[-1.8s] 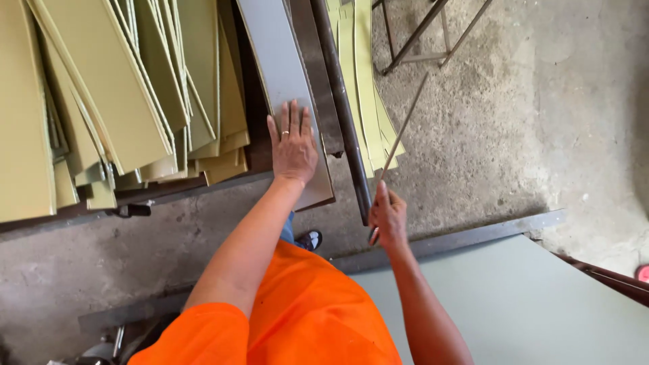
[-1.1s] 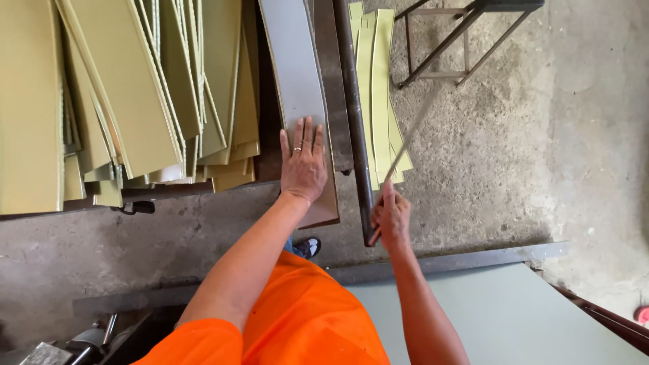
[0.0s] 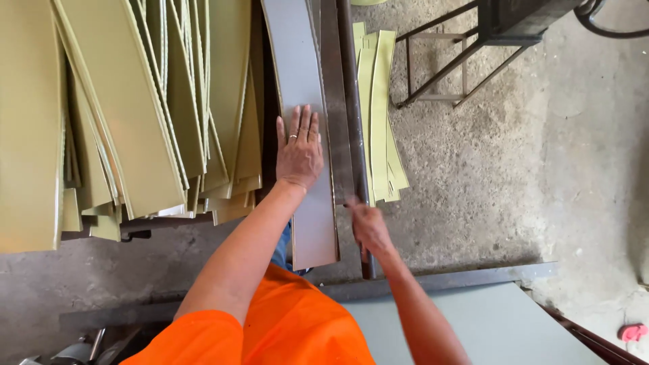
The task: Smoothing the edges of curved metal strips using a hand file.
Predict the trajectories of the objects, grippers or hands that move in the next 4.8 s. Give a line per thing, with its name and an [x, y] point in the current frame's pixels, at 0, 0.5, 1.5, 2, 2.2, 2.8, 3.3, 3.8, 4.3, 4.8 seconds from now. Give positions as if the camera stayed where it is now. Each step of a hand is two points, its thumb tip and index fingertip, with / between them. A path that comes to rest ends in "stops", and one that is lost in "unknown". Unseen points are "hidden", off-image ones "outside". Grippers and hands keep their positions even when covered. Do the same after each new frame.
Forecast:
curved metal strip, grey and olive: [301, 96] [304, 102] [322, 209] [326, 215] [321, 213] [321, 215] [323, 224] [326, 236] [324, 241] [321, 244]
flat metal hand file with dark handle: [348, 188] [362, 177] outside [397, 325] [343, 320] [374, 293] [381, 294] [414, 274] [338, 274] [388, 233]
left hand: [319, 141]/[314, 117] [317, 149]/[314, 124] [334, 255]/[326, 204] [328, 292]/[330, 212] [325, 286]/[330, 210] [326, 290]/[328, 210] [330, 275]/[319, 191] [323, 282]/[328, 198] [320, 283]/[324, 199] [316, 281]/[325, 199]
right hand: [352, 203]/[355, 223] [363, 197]/[366, 217] outside outside outside [380, 317]/[368, 335] [365, 337]/[376, 350] [399, 322]/[389, 337] [347, 311]/[356, 327] [372, 278]/[367, 300]

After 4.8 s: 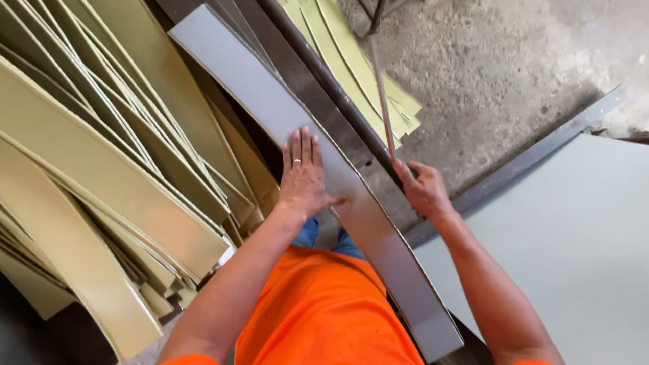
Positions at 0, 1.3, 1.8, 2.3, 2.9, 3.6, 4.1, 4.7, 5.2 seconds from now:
curved metal strip, grey and olive: [333, 172] [380, 252] [378, 250] [370, 242] [358, 226] [367, 233] [364, 231] [375, 238] [375, 224]
flat metal hand file with dark handle: [387, 127] [404, 229] [393, 199] [394, 171] [370, 147] [375, 107] [375, 72] [373, 145] [416, 185]
left hand: [348, 203]/[310, 135] [358, 210]/[318, 143] [354, 212]/[314, 143] [331, 188]/[280, 124] [332, 182]/[283, 115] [326, 170]/[275, 104] [326, 172]/[275, 105] [335, 173]/[282, 108] [362, 246]/[338, 244]
right hand: [395, 172]/[406, 193] [432, 248]/[434, 263] [407, 232]/[427, 242] [409, 223]/[424, 225] [397, 169]/[406, 184] [388, 148]/[399, 161] [373, 112]/[383, 137] [386, 185]/[409, 189] [402, 234]/[419, 237]

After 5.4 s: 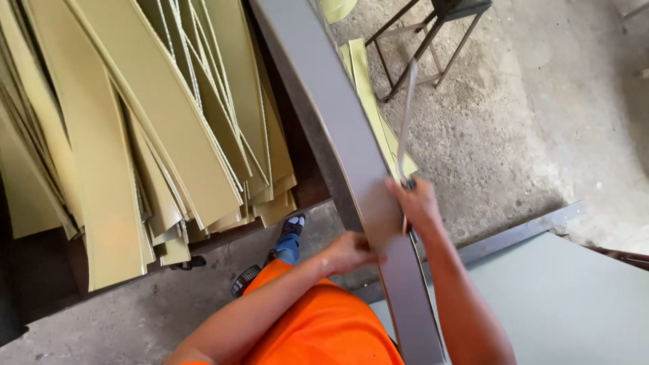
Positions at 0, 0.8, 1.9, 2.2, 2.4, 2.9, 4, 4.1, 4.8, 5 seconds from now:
curved metal strip, grey and olive: [363, 172] [298, 66] [298, 68] [300, 74] [297, 77] [309, 94] [315, 113] [311, 112] [318, 123] [335, 153]
flat metal hand file with dark handle: [404, 142] [348, 186] [413, 190] [388, 186] [378, 200] [368, 186] [358, 155] [355, 147] [361, 176] [363, 184]
left hand: [376, 250]/[367, 245] [319, 157]/[315, 173] [320, 144]/[314, 161] [324, 150]/[317, 165] [325, 158]/[319, 175] [334, 184]/[325, 199] [347, 188]/[317, 133] [347, 191]/[317, 134] [353, 200]/[326, 144] [368, 250]/[347, 192]
right hand: [388, 183]/[400, 193] [360, 237]/[372, 237] [395, 247]/[402, 257] [385, 242]/[396, 254] [378, 243]/[393, 250] [374, 234]/[385, 239] [376, 188]/[389, 195] [371, 186]/[385, 192] [381, 211]/[395, 218] [381, 233]/[396, 241]

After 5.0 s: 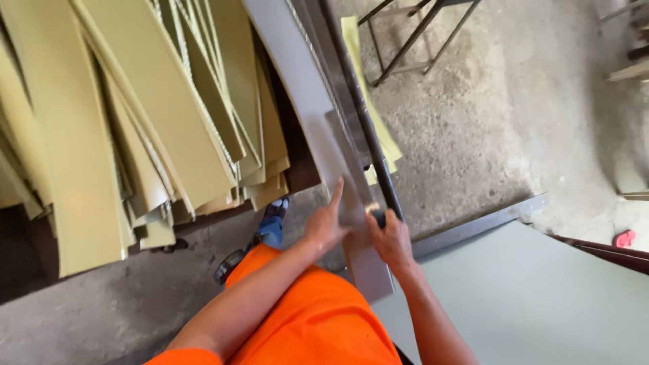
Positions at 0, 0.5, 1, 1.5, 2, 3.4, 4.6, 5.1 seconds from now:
curved metal strip, grey and olive: [327, 137] [328, 151] [328, 152] [328, 153] [335, 172] [342, 200] [347, 203] [348, 192]
flat metal hand file with dark handle: [353, 170] [418, 125] [369, 132] [354, 171] [372, 144] [386, 157] [353, 146] [347, 119]
left hand: [354, 236]/[336, 178] [330, 168]/[305, 104] [329, 169]/[304, 104] [322, 149]/[292, 83] [328, 163]/[300, 96] [321, 155]/[290, 89] [323, 142]/[296, 79] [319, 126]/[291, 62]
right hand: [369, 220]/[383, 229] [406, 194]/[410, 205] [377, 196]/[385, 208] [363, 213]/[375, 224] [368, 192]/[379, 201] [376, 222]/[389, 226] [361, 185]/[378, 195] [356, 159]/[369, 169]

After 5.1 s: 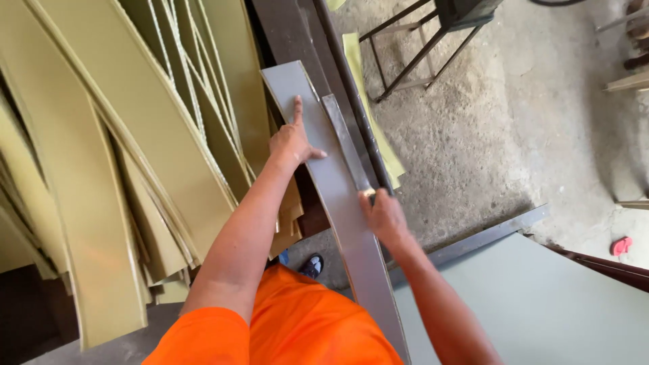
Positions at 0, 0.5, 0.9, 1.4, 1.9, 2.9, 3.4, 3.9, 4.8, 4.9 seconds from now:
curved metal strip, grey and olive: [355, 235] [352, 230] [352, 231] [354, 235] [353, 240] [377, 209] [357, 125] stops
flat metal hand file with dark handle: [351, 154] [341, 108] [339, 80] [348, 132] [363, 197] [410, 194] [399, 126] [361, 139] [327, 189] [339, 199]
curved metal strip, grey and olive: [138, 117] [138, 117] [138, 117] [138, 117] [138, 117] [138, 117] [138, 117] [138, 117] [32, 106] [35, 144]
left hand: [323, 162]/[292, 99] [324, 161]/[291, 100] [323, 161]/[291, 98] [325, 163]/[292, 100] [321, 165]/[291, 100] [399, 144]/[382, 111] unknown
right hand: [361, 195]/[375, 204] [349, 156]/[364, 166] [340, 141]/[356, 153] [357, 170]/[374, 182] [372, 239]/[387, 251] [409, 238]/[422, 246] [394, 159]/[402, 163] [366, 190]/[376, 183] [339, 241]/[349, 238] [349, 250]/[359, 247]

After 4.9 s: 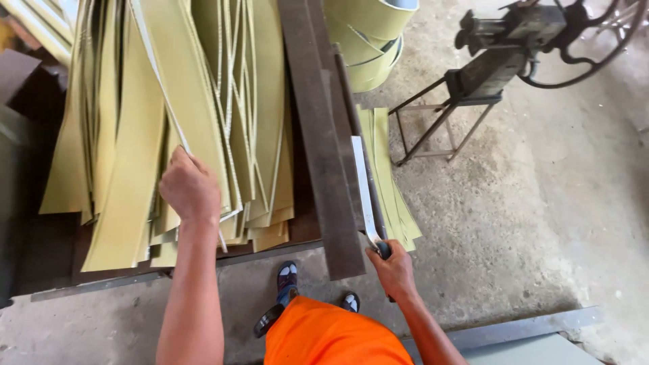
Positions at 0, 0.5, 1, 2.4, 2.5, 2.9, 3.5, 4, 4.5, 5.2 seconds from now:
flat metal hand file with dark handle: [366, 201] [401, 233] [387, 234] [381, 278] [405, 280] [400, 277] [384, 251] [377, 243] [428, 237] [424, 226]
curved metal strip, grey and olive: [167, 96] [316, 118] [324, 128] [336, 137] [337, 138] [336, 139] [335, 134] [338, 129] [335, 132] [331, 99]
left hand: [189, 153]/[189, 160] [305, 170]/[300, 182] [347, 190]/[306, 188] [344, 171]/[308, 171] [342, 172]/[308, 172] [342, 171]/[308, 171] [343, 171]/[310, 170] [344, 170]/[309, 168] [346, 175]/[312, 171] [345, 158]/[344, 135]
right hand: [369, 249]/[379, 249] [408, 282]/[416, 282] [403, 275]/[406, 280] [401, 309]/[408, 327] [417, 303]/[423, 322] [413, 308]/[416, 327] [396, 271]/[401, 289] [392, 274]/[399, 290] [424, 271]/[418, 291] [425, 253]/[419, 266]

